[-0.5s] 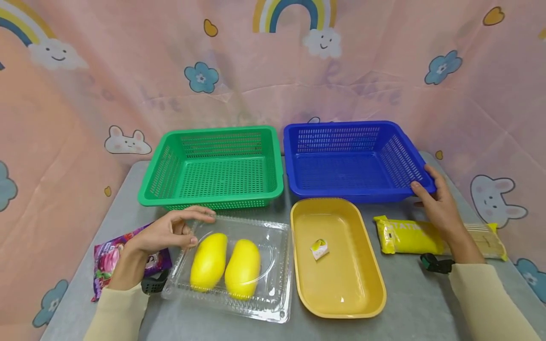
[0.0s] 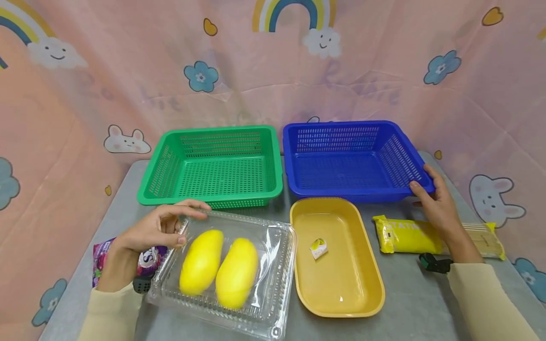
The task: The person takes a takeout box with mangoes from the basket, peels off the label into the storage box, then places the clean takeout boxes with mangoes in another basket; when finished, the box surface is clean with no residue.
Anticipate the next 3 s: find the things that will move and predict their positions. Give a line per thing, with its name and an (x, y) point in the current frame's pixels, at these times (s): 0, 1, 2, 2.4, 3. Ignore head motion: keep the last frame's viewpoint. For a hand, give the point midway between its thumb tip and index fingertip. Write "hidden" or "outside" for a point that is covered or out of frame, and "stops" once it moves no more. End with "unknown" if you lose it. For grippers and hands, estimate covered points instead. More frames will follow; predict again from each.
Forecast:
clear plastic takeout box with two mangoes: (224, 271) (285, 169) (349, 153) (350, 159) (349, 158)
left hand: (206, 228) (250, 146) (329, 131) (333, 137) (332, 138)

